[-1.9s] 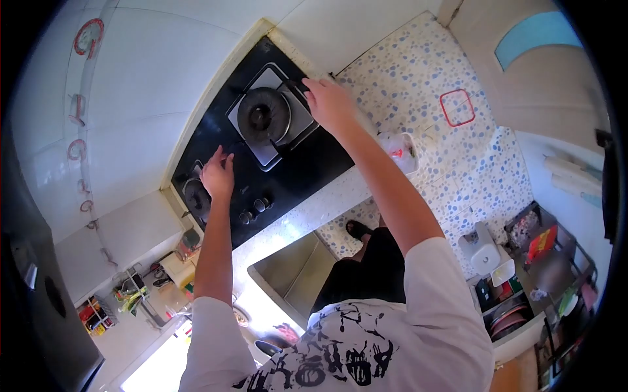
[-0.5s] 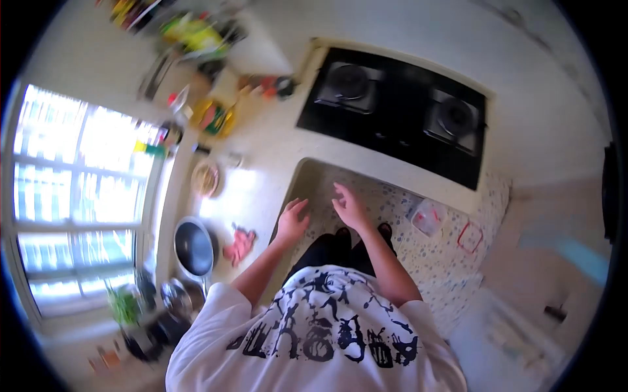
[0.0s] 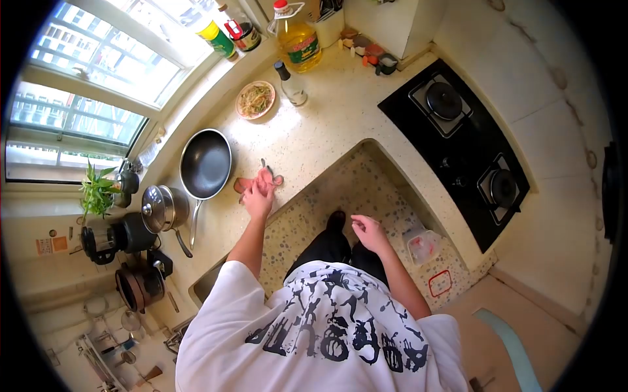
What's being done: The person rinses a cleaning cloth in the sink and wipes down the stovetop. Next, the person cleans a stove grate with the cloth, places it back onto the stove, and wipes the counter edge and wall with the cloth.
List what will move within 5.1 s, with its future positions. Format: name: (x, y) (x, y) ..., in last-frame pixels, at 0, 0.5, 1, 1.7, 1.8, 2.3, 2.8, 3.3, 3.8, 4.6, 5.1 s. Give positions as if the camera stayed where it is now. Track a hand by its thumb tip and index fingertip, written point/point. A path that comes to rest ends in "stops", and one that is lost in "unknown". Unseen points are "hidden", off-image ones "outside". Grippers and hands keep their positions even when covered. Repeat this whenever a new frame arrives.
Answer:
pink cleaning cloth: (258, 183) (357, 201) (450, 313) (494, 343) (503, 334) (521, 282) (551, 207) (538, 192) stops
left hand: (271, 190)/(257, 183) (349, 185)/(353, 186) (435, 297)/(426, 292) (485, 329)/(487, 322) (488, 318)/(491, 310) (488, 263)/(497, 253) (500, 260)/(506, 248) (515, 248)/(520, 237) (515, 246)/(520, 236) (512, 233)/(518, 226) (512, 233)/(518, 227)
right hand: (354, 225)/(353, 217) (363, 238)/(362, 232) (432, 304)/(442, 297) (475, 331)/(478, 326) (486, 328)/(488, 321) (510, 278)/(512, 278) (537, 197)/(541, 193) (526, 189)/(526, 181) (526, 188)/(526, 181) (527, 192)/(527, 185) (531, 195)/(528, 185)

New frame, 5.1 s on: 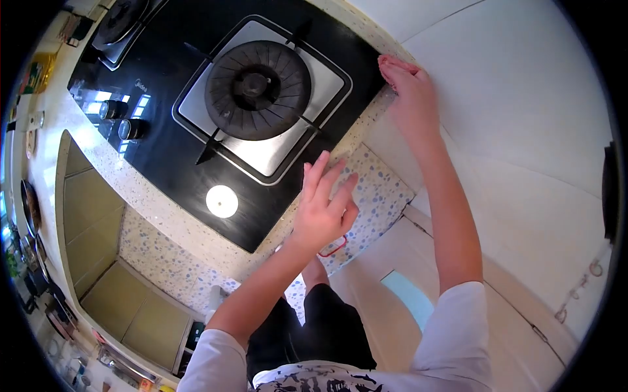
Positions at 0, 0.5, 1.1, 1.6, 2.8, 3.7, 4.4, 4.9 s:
pink cleaning cloth: (392, 66) (385, 59) (403, 83) (404, 84) (362, 237) (370, 277) (364, 259) (415, 139)
left hand: (342, 196)/(356, 178) (343, 196)/(355, 178) (346, 196)/(358, 181) (345, 197)/(356, 183) (319, 256)/(318, 221) (355, 269)/(355, 260) (348, 264)/(362, 258) (332, 228)/(342, 209)
right hand: (402, 86)/(383, 64) (386, 77)/(372, 56) (405, 94)/(397, 84) (403, 102)/(396, 89) (374, 245)/(371, 212) (384, 268)/(388, 259) (367, 274)/(380, 263) (415, 136)/(423, 124)

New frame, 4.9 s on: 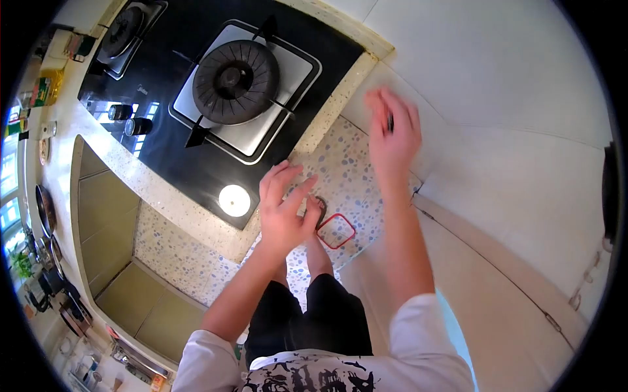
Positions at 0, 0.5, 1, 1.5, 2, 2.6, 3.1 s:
pink cleaning cloth: (379, 106) (351, 72) (366, 49) hidden hidden (314, 224) (212, 315)
left hand: (307, 199)/(314, 179) (302, 193)/(305, 179) (301, 194)/(303, 181) (300, 194)/(300, 181) (299, 194)/(297, 182) (296, 263)/(279, 227) (199, 317)/(198, 304)
right hand: (379, 104)/(383, 90) (350, 75)/(349, 72) (365, 58)/(359, 51) (337, 39)/(330, 35) (338, 38)/(330, 34) (333, 228)/(328, 203) (224, 315)/(216, 298)

